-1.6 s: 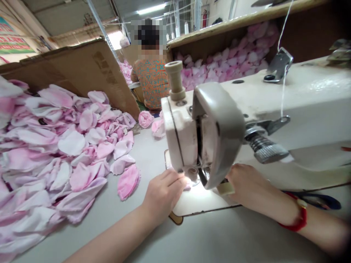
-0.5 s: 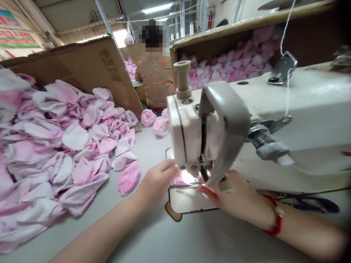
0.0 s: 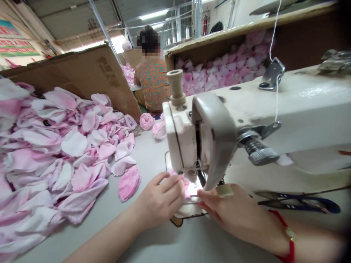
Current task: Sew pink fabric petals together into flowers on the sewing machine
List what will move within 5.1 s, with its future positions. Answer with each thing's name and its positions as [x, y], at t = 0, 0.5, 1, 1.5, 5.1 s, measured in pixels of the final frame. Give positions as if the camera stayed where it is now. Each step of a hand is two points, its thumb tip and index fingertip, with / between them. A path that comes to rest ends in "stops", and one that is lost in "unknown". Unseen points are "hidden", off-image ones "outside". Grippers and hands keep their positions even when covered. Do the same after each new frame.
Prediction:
metal tweezers: [192, 199] [193, 195] [204, 200] [203, 217] hidden
pink fabric flower: [183, 185] [183, 186] [183, 191] [189, 192] [186, 192]
left hand: [183, 195]/[185, 194] [180, 190]/[183, 190] [184, 186]/[185, 190] [193, 192]/[191, 192] [189, 197]/[192, 195]
right hand: [202, 199]/[202, 204] [206, 195]/[210, 200] [210, 195]/[212, 195] [206, 204]/[191, 196] unknown

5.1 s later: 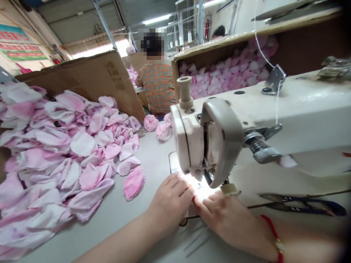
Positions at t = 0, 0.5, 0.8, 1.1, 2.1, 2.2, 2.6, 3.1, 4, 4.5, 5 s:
metal tweezers: hidden [210, 228] [206, 215] [206, 214] [202, 203] [201, 203] [203, 216] [207, 213] [206, 214] [206, 206] hidden
pink fabric flower: [191, 191] [195, 192] [190, 184] [190, 184] [189, 183] [187, 180] [191, 190] [193, 188] [193, 187] [193, 186] [190, 185]
left hand: [194, 195]/[196, 194] [193, 193]/[196, 192] [189, 187]/[192, 189] [191, 188]/[195, 188] [185, 188]/[187, 187] [184, 186]/[187, 184] [192, 196]/[194, 192] [192, 199]/[195, 197] [191, 194]/[197, 196] [193, 196]/[197, 190] [191, 192]/[195, 190]

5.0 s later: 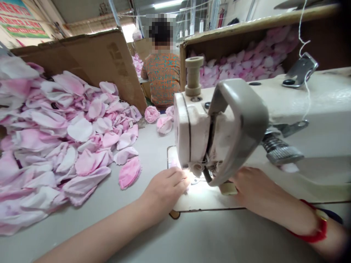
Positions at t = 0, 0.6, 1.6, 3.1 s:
pink fabric flower: [185, 180] [180, 168] [167, 181] [158, 132]
left hand: [186, 187]/[190, 186] [183, 181]/[188, 181] [160, 197]/[168, 193] [128, 183]/[128, 174]

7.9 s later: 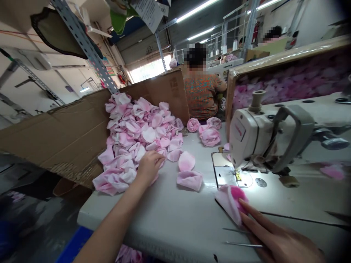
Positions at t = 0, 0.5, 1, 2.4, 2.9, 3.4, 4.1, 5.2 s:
metal tweezers: [250, 238] [248, 237] [246, 237] hidden [244, 221] [248, 237] [252, 215] [253, 223]
bright pink and white fabric petal: [233, 202] [232, 202] [232, 202] hidden [237, 190] [244, 206] [235, 187] [236, 189]
pink and white fabric petal: hidden [147, 178] [174, 192] hidden hidden [242, 190] [231, 175] [229, 178]
left hand: [165, 160]/[167, 161] [137, 183]/[155, 176] [178, 179]/[179, 175] unknown

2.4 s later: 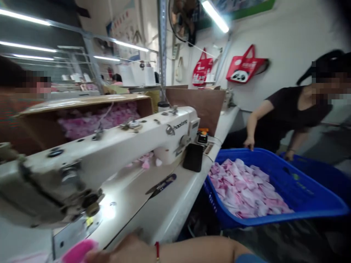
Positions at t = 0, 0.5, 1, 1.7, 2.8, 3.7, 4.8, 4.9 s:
bright pink and white fabric petal: hidden outside outside outside outside [87, 245] [77, 244] [76, 244]
pink and white fabric petal: hidden hidden outside [66, 257] [65, 262] [71, 244] [66, 246] [64, 247]

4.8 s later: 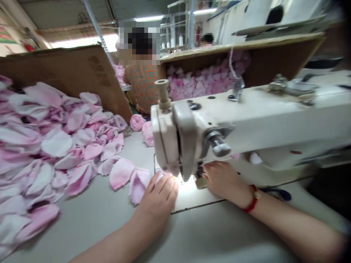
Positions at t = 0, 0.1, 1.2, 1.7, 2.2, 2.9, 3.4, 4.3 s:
metal tweezers: hidden hidden hidden hidden [188, 251] [195, 239] [204, 228] hidden
bright pink and white fabric petal: [167, 181] [167, 180] hidden hidden [167, 183] [167, 183] [167, 183] [173, 190]
pink and white fabric petal: [162, 178] [160, 177] hidden hidden [166, 179] [166, 179] [166, 179] [170, 185]
small pink fabric bud: [236, 156] [236, 156] hidden hidden outside outside [175, 239] hidden

